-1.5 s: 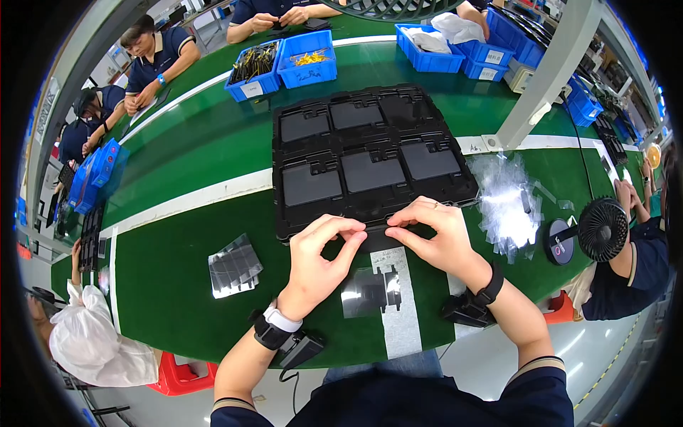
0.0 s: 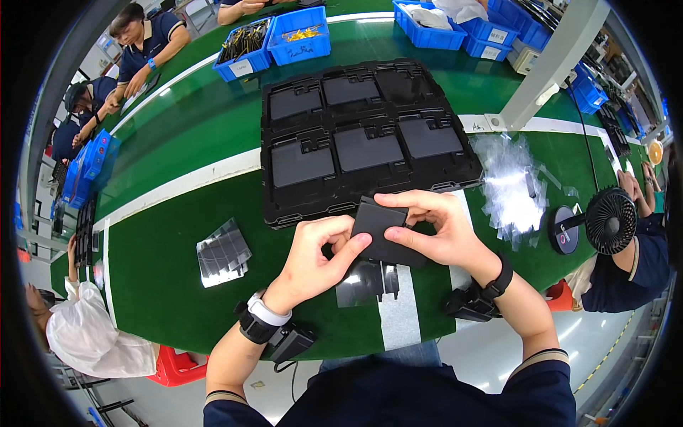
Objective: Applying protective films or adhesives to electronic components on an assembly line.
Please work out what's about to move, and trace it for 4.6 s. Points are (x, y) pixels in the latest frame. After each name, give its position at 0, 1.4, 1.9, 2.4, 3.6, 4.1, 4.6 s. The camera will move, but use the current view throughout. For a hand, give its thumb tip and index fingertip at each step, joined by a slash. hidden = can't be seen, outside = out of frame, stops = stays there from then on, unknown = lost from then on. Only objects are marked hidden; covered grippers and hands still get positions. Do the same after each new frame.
flat black L-shaped battery: (382, 233) (436, 292) (430, 293) (431, 293) (366, 223) (367, 223) (371, 245)
clear film sheet with black adhesive strips: (366, 284) (378, 299) hidden hidden (369, 195) (364, 164) (367, 167)
left hand: (366, 237)/(353, 248) (384, 294)/(387, 271) unknown
right hand: (389, 238)/(375, 197) (434, 334)/(415, 290) (430, 335)/(413, 291) (429, 336)/(414, 291) (390, 216)/(386, 191) (392, 207)/(388, 200) (396, 210)/(390, 214)

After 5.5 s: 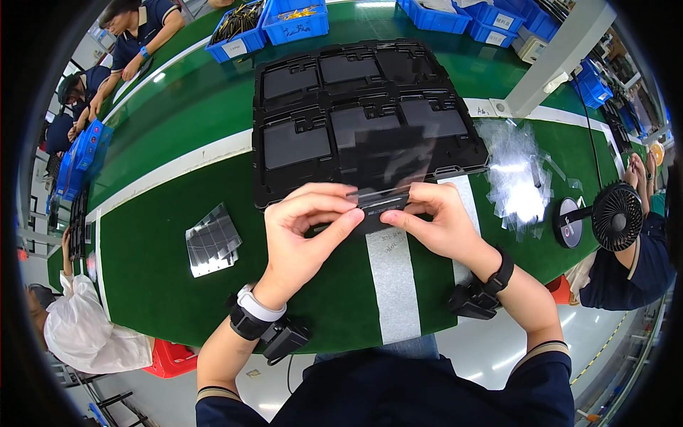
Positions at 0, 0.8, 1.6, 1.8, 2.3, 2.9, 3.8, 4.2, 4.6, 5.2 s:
flat black L-shaped battery: (369, 217) (365, 235) (361, 217) (357, 209) (352, 218) (353, 225) (361, 221) stops
clear film sheet with black adhesive strips: (386, 158) (389, 176) (385, 160) (392, 141) (374, 158) stops
left hand: (358, 218)/(353, 206) (354, 223)/(356, 213) (353, 208)/(352, 200) (348, 203)/(344, 196) (342, 203)/(338, 200) (347, 208)/(341, 207) (353, 206)/(348, 207) (355, 209)/(349, 207) (356, 214)/(350, 211) (358, 218)/(352, 211)
right hand: (382, 219)/(395, 219) (381, 227)/(380, 223) (389, 208)/(393, 207) (414, 182)/(419, 196) (389, 208)/(388, 180) (389, 224)/(384, 201) (404, 197)/(396, 189) (393, 218)/(381, 185) (390, 229)/(370, 196) (393, 211)/(379, 206)

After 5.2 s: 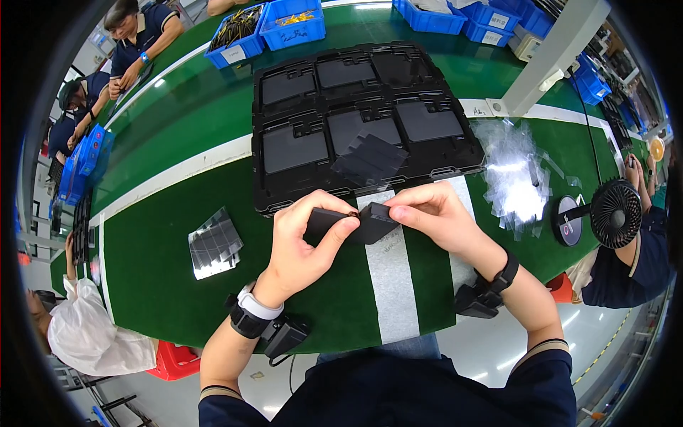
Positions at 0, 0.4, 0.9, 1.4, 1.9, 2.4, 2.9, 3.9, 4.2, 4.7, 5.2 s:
flat black L-shaped battery: (357, 226) (357, 248) (375, 224) (384, 225) (372, 177) (397, 68) stops
flat black L-shaped battery: (346, 72) (346, 72) (346, 72) (346, 72) (346, 72) (346, 72) (346, 72) (346, 72) (346, 72) (341, 74) (327, 123)
clear film sheet with black adhesive strips: (370, 161) (370, 161) (370, 161) (370, 161) (370, 161) (370, 161) (370, 161) (381, 238) (378, 257) (361, 278) (361, 278)
left hand: (355, 220)/(349, 213) (355, 226)/(349, 229) (341, 206)/(363, 203) (355, 222)/(357, 183) (342, 197)/(323, 159) (357, 223)/(360, 213) (355, 218)/(357, 210) (350, 235)/(354, 230) (359, 255)/(361, 243) (361, 257)/(361, 246) (345, 222)/(329, 216)
right hand: (389, 213)/(375, 208) (383, 235)/(401, 239) (391, 225)/(388, 217) (383, 216)/(381, 209) (405, 183)/(402, 145) (414, 80)/(421, 67) (372, 162)/(384, 147) (490, 107)/(497, 99) (465, 109)/(470, 92) (354, 83)/(365, 64) (354, 136)/(359, 122)

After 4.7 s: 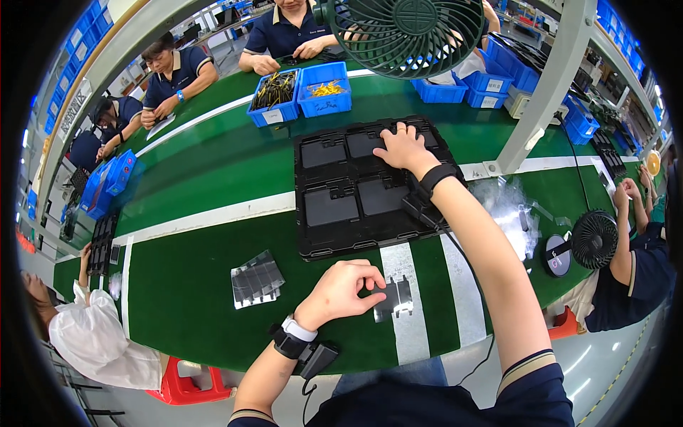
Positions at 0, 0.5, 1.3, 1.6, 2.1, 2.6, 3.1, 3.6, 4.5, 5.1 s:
flat black L-shaped battery: (366, 144) (363, 189) (378, 260) (378, 259) (386, 256) (401, 280) (438, 306) (438, 315) (408, 281) (384, 254)
clear film sheet with black adhesive strips: (393, 299) (393, 299) (393, 299) (393, 299) (393, 299) (393, 299) (391, 302) (394, 312) (392, 315) (360, 234)
left hand: (381, 297)/(381, 287) (371, 266)/(359, 261) (365, 253)/(364, 248) (365, 255)/(365, 250) (372, 254)/(376, 251) (382, 274)/(395, 273) (395, 304)/(398, 286) (401, 319)/(398, 299) (398, 320)/(398, 302) (381, 276)/(372, 254)
right hand: (375, 151)/(384, 134) (379, 198)/(383, 188) (388, 253)/(392, 245) (387, 254)/(391, 245) (390, 255)/(386, 229) (411, 272)/(403, 253) (438, 330)/(424, 298) (444, 356)/(428, 320) unknown

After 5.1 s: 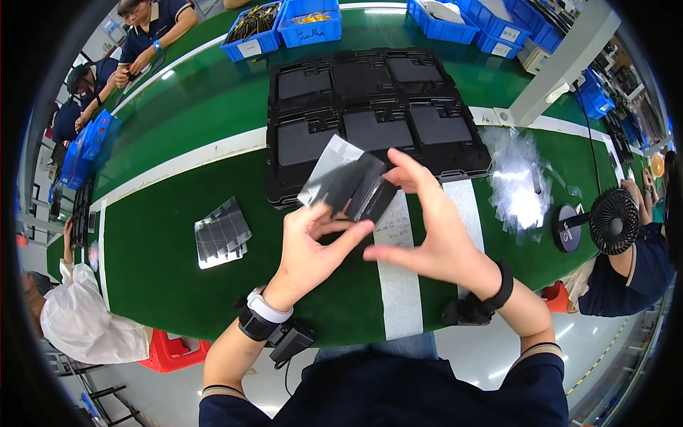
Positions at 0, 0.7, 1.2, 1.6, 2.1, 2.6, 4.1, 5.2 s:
flat black L-shaped battery: (371, 203) (368, 215) (370, 237) (371, 237) (366, 221) (372, 233) (359, 219) (383, 215)
clear film sheet with black adhesive strips: (339, 176) (370, 177) (370, 174) (371, 173) (391, 186) (373, 183) (401, 165) (401, 165)
left hand: (367, 230)/(357, 202) (355, 214)/(344, 198) (363, 229)/(353, 207) (363, 225)/(356, 206) (365, 228)/(362, 213) (356, 222)/(353, 214) (345, 206)/(345, 205) (352, 211)/(365, 201)
right hand: (375, 246)/(386, 162) (393, 203)/(392, 199) (396, 207)/(395, 212) (379, 228)/(381, 223) (383, 226)/(381, 213) (376, 236)/(373, 226) (398, 219)/(388, 196) (388, 225)/(385, 212)

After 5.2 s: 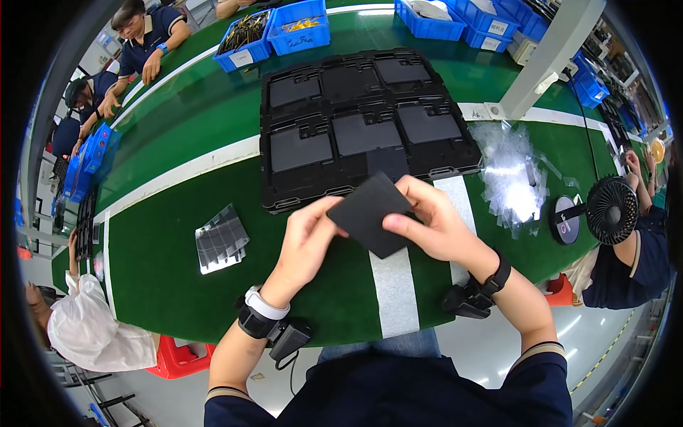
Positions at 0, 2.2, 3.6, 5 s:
flat black L-shaped battery: (372, 215) (336, 70) stops
flat black L-shaped battery: (295, 90) (295, 90) (295, 90) (360, 206)
clear film sheet with black adhesive strips: (387, 163) (389, 176) (376, 256) (375, 255)
left hand: (346, 213)/(359, 202) (367, 218)/(356, 190) (377, 250)/(379, 231) (344, 197)/(341, 188)
right hand: (380, 225)/(377, 212) (398, 172)/(401, 164) (344, 106)/(345, 82) (373, 200)/(377, 186)

